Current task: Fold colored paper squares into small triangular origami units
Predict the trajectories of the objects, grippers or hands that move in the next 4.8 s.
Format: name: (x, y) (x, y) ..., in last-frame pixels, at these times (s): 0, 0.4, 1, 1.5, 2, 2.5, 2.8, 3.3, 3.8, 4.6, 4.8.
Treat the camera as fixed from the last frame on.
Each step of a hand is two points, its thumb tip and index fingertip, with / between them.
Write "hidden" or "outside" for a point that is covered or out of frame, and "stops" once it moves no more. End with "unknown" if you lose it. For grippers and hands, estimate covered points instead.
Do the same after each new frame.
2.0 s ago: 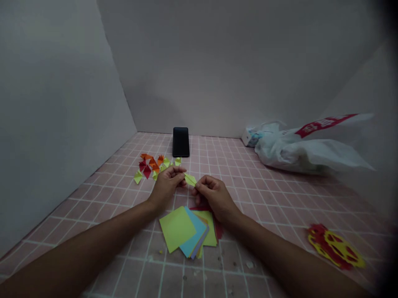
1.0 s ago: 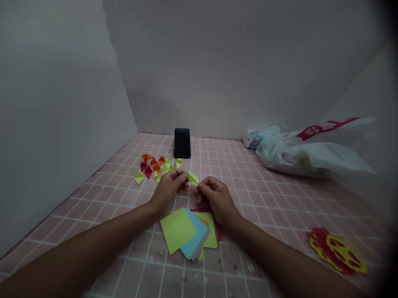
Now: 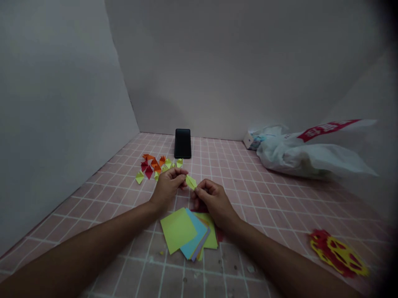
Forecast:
yellow-green folded origami paper: (191, 183) (191, 184) (192, 182) (191, 183) (194, 191) (194, 193) (194, 194) (193, 195) (193, 194) (192, 197) (191, 191)
left hand: (187, 176)/(187, 173) (190, 175)/(187, 174) (188, 172)/(183, 169) (191, 176)/(188, 181) (197, 183)/(195, 183) (197, 183)/(194, 186) (199, 184)/(195, 187) (199, 186)/(195, 188) (199, 185)/(194, 188) (197, 183)/(193, 187) (193, 178)/(190, 183)

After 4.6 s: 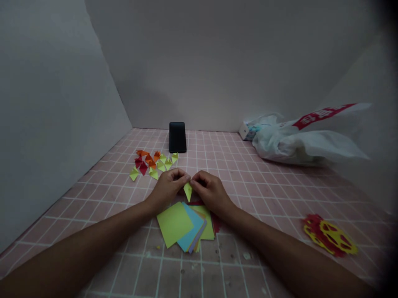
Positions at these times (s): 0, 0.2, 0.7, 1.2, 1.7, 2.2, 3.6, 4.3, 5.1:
yellow-green folded origami paper: (188, 190) (186, 185) (184, 183) (188, 176) (190, 177) stops
left hand: (192, 177)/(188, 181) (187, 172)/(185, 177) (183, 171)/(183, 174) (182, 168)/(181, 172) (189, 172)/(184, 175) (189, 172)/(184, 175) (192, 174)/(189, 181) (196, 180)/(190, 186) (191, 172)/(188, 181)
right hand: (192, 181)/(194, 187) (191, 178)/(193, 182) (183, 188)/(189, 194) (192, 181)/(196, 185) (194, 179)/(197, 183) (197, 172)/(199, 178) stops

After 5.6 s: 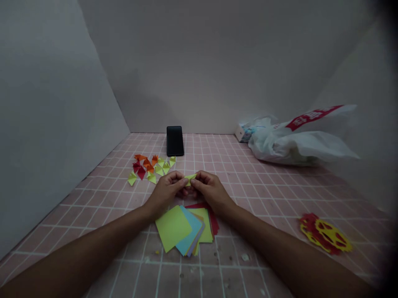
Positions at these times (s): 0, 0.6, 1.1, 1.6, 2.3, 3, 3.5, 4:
left hand: (189, 179)/(186, 183) (192, 180)/(188, 187) (191, 181)/(188, 187) (188, 182)/(190, 181) (189, 182)/(184, 174) (191, 183)/(186, 179) (189, 180)/(184, 176) (189, 181)/(183, 180)
right hand: (190, 180)/(195, 184) (192, 178)/(196, 183) (194, 175)/(199, 181) (196, 173)/(199, 184) (193, 178)/(197, 177) (192, 181)/(196, 178) stops

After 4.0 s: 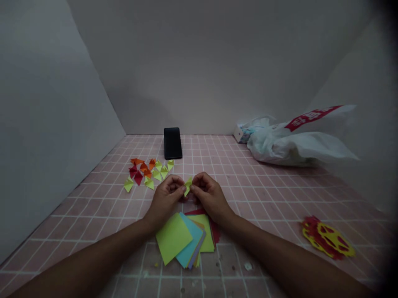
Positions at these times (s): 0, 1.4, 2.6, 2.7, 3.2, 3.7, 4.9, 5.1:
left hand: (188, 187)/(182, 185) (182, 187)/(181, 186) (188, 188)/(186, 180) (189, 189)/(186, 179) (190, 188)/(185, 184) (187, 189)/(184, 182) (189, 188)/(187, 193) (192, 191)/(190, 197)
right hand: (190, 187)/(195, 186) (189, 189)/(188, 187) (192, 186)/(191, 191) (192, 186)/(191, 191) (191, 190)/(192, 196) (191, 190)/(191, 195) (189, 188)/(191, 190) (190, 186)/(195, 190)

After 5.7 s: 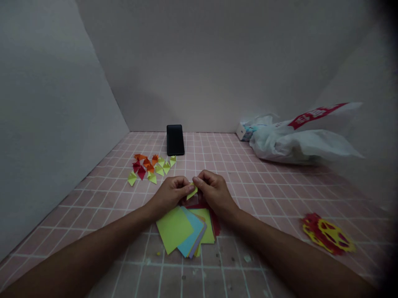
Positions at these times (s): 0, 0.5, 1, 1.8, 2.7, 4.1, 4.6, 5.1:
yellow-green folded origami paper: (192, 191) (192, 178) (191, 177) (195, 200) (173, 186) (194, 210) (191, 210) (191, 200)
left hand: (197, 187)/(189, 194) (196, 184)/(189, 193) (194, 181)/(189, 190) (201, 208)/(195, 214) (177, 190)/(173, 200) (196, 206)/(193, 218) (196, 195)/(189, 202) (194, 190)/(189, 190)
right hand: (194, 178)/(199, 187) (193, 179)/(196, 188) (192, 176)/(196, 182) (196, 198)/(200, 208) (203, 220)/(197, 220) (196, 209)/(203, 218) (196, 201)/(200, 206) (192, 191)/(196, 193)

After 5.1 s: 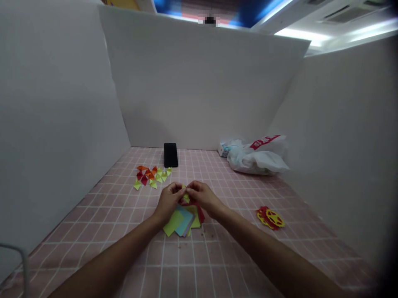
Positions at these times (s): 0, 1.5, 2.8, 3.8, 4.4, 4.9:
left hand: (188, 188)/(184, 190) (188, 193)/(187, 199) (186, 192)/(185, 198) (185, 192)/(183, 196) stops
right hand: (186, 190)/(189, 192) (188, 192)/(191, 197) (186, 194)/(188, 197) (188, 197)/(188, 196) (188, 197)/(187, 202) (190, 199)/(188, 203)

